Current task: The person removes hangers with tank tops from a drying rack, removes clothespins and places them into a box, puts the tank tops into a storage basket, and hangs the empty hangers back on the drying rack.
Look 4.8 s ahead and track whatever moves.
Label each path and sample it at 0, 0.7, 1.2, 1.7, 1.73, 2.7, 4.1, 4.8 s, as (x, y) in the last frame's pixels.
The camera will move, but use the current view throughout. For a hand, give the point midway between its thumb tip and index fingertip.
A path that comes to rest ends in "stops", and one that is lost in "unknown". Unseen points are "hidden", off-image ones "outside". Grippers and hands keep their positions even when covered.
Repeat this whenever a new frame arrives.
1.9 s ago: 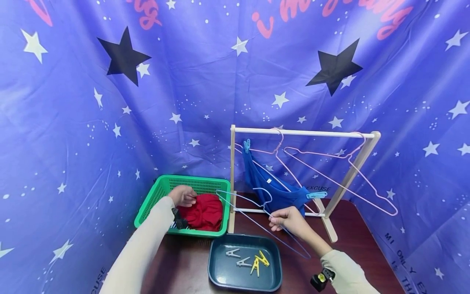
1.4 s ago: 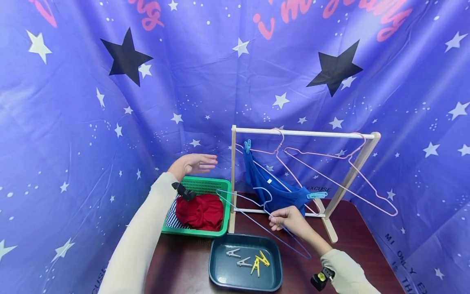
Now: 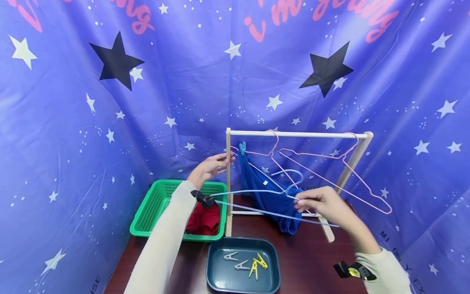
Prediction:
light blue wire hanger: (283, 201) (343, 168) (354, 170) (330, 165) (329, 165) (324, 168) stops
right hand: (303, 203) (368, 168) (382, 172) (351, 164) (350, 163) (338, 168) (340, 152) (291, 157)

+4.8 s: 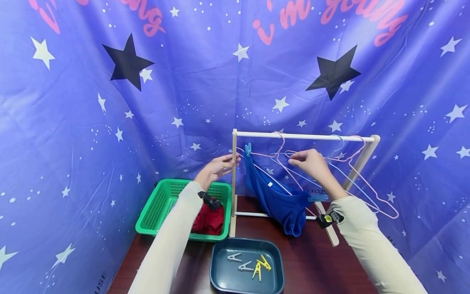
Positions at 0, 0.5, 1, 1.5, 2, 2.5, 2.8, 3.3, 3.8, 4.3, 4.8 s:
pink wire hanger: (276, 168) (277, 168) (277, 167) (287, 163) (292, 176) (295, 188) (292, 194) (279, 196) (275, 200) stops
blue tank top: (278, 200) (277, 200) (279, 199) (286, 198) (290, 207) (293, 215) (290, 219) (281, 220) (279, 223) stops
blue clothespin: (248, 149) (248, 149) (249, 150) (254, 148) (256, 164) (256, 178) (251, 190) (238, 195) stops
blue clothespin: (318, 198) (323, 195) (327, 192) (343, 188) (354, 194) (357, 200) (353, 198) (338, 197) (333, 202) (334, 203) (330, 201)
left hand: (242, 159) (242, 159) (242, 159) (242, 159) (242, 159) (242, 159) (242, 158) (242, 158) (242, 158) (236, 175) (240, 192)
right hand: (296, 159) (289, 170) (290, 166) (303, 163) (311, 176) (313, 188) (309, 193) (295, 194) (291, 198) stops

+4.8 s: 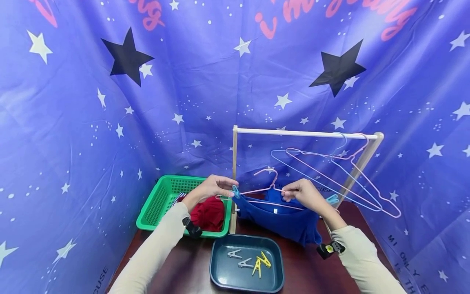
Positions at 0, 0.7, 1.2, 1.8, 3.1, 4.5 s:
blue clothespin: (236, 192) (234, 192) (233, 193) (232, 192) (225, 195) (237, 238)
blue clothespin: (332, 199) (330, 200) (330, 201) (329, 203) (332, 208) (335, 211)
left hand: (241, 190) (242, 185) (241, 186) (240, 185) (233, 188) (250, 235)

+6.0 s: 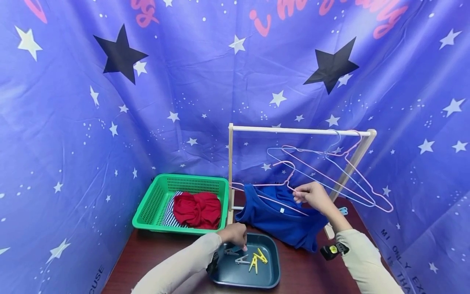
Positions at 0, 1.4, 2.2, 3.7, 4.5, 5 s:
pink wire hanger: (284, 194) (280, 196) (275, 203) (266, 208) stops
blue clothespin: (343, 212) hidden (313, 239) (280, 244) hidden hidden
left hand: (250, 248) (248, 254) (248, 256) (281, 236) (287, 242) (287, 247)
right hand: (301, 194) (296, 199) (286, 207) (270, 203) (268, 201) (267, 202)

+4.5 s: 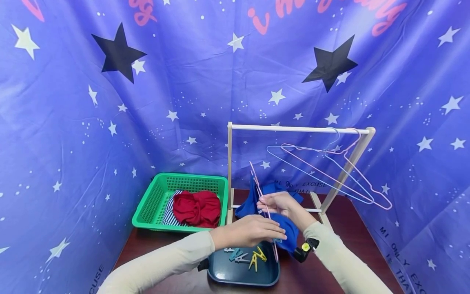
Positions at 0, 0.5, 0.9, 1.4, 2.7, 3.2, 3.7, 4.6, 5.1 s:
pink wire hanger: (264, 205) (264, 205) (264, 207) (262, 206) (259, 209) (259, 211) (261, 214) (262, 207) (267, 204)
blue clothespin: hidden hidden hidden hidden (267, 244) (267, 235) (254, 222) (241, 216) (249, 223)
left hand: (286, 240) (286, 245) (285, 245) (285, 246) (279, 244) (276, 235) (267, 217) (249, 214) (257, 227)
right hand: (267, 199) (266, 200) (265, 200) (263, 203) (261, 206) (261, 208) (263, 209) (270, 208) (278, 206)

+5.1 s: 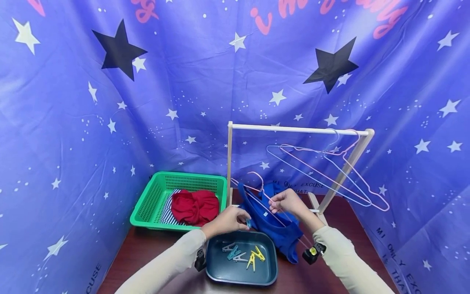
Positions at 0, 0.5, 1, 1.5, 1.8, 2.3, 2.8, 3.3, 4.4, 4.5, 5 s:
pink wire hanger: (267, 204) (267, 201) (268, 199) (270, 199) (270, 199) (273, 197) (275, 194) (283, 194) (277, 193) (277, 193) (272, 193)
blue tank top: (272, 222) (273, 221) (273, 221) (275, 221) (274, 221) (275, 219) (275, 217) (281, 217) (278, 215) (277, 215) (270, 214)
blue clothespin: (248, 223) (249, 236) (250, 240) (250, 244) stops
left hand: (256, 226) (257, 238) (256, 244) (251, 243) (250, 245) (250, 245) (253, 241) (257, 198) (251, 190) (249, 191) (240, 187)
right hand: (277, 205) (278, 202) (280, 199) (283, 197) (283, 198) (286, 195) (290, 193) (299, 194) (294, 192) (293, 192) (288, 192)

